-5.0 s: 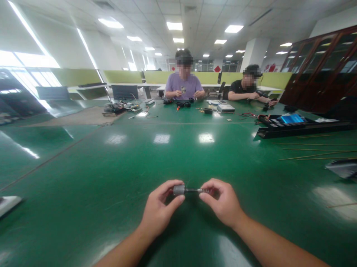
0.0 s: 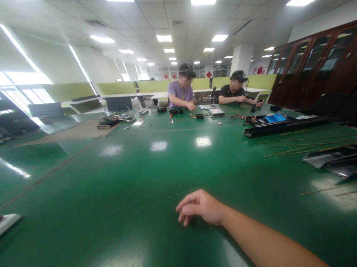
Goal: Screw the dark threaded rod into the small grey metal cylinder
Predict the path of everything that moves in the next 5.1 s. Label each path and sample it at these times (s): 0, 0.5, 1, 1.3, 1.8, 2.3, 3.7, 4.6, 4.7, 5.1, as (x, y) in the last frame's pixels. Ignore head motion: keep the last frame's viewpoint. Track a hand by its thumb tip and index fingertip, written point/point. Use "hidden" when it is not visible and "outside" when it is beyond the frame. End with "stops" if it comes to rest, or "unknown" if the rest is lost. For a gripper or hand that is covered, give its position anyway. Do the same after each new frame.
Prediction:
grey metal cylinder with dark rod: hidden hidden (83, 179) (175, 191) (183, 201) (183, 202) (179, 194) (185, 200) stops
right hand: (181, 214)/(177, 213) (178, 218)/(178, 215) (178, 216)/(185, 218) (185, 205)/(191, 207) (194, 206)/(193, 191) (193, 209)/(188, 199) (191, 204)/(190, 188) (192, 206)/(188, 199) (191, 206)/(188, 204) (190, 205)/(189, 206)

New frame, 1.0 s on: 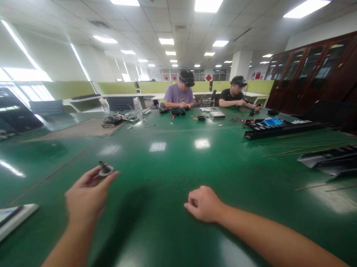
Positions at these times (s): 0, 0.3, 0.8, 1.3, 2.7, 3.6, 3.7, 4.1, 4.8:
grey metal cylinder with dark rod: (105, 169) (185, 183) (191, 193) (191, 194) (188, 187) (193, 192) stops
left hand: (129, 169)/(118, 163) (187, 187)/(187, 178) (189, 200)/(191, 191) (190, 201)/(192, 190) (190, 193)/(183, 187) (194, 198)/(193, 189) stops
right hand: (186, 206)/(193, 209) (192, 197)/(197, 199) (201, 198)/(199, 185) (200, 200)/(196, 191) (198, 195)/(197, 182) (199, 197)/(196, 191) (199, 197)/(196, 195) (198, 196)/(197, 197) (197, 197)/(198, 198)

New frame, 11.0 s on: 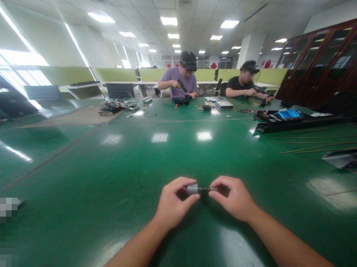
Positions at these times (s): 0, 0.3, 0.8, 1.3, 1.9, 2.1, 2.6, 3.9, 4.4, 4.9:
right hand: (211, 192)/(211, 193) (211, 192)/(211, 192) (212, 192)/(212, 192) (212, 191)/(212, 191) (213, 190)/(213, 191) (213, 190)/(213, 191) (213, 190)/(213, 189) (211, 193)/(211, 191) (210, 193)/(210, 191) (210, 214)/(205, 207)

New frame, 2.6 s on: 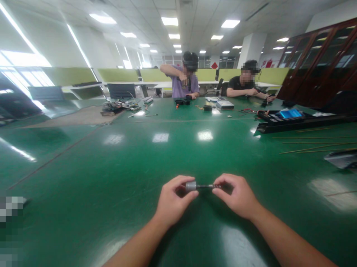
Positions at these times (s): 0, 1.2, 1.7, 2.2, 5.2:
right hand: (214, 190)/(214, 189) (211, 192)/(211, 191) (211, 192)/(211, 190) (210, 213)/(205, 206) (208, 206)/(201, 199)

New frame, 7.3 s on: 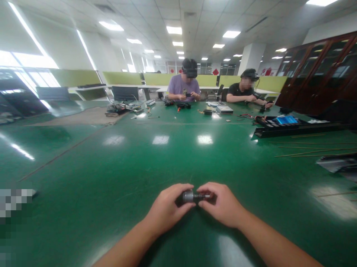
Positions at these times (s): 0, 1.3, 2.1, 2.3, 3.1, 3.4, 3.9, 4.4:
left hand: (190, 204)/(193, 190) (195, 208)/(194, 194) (196, 209)/(196, 195) (196, 208)/(196, 195) stops
right hand: (202, 204)/(196, 196) (200, 202)/(197, 199) (199, 199)/(198, 205) (199, 202)/(197, 202) (200, 203)/(198, 201) stops

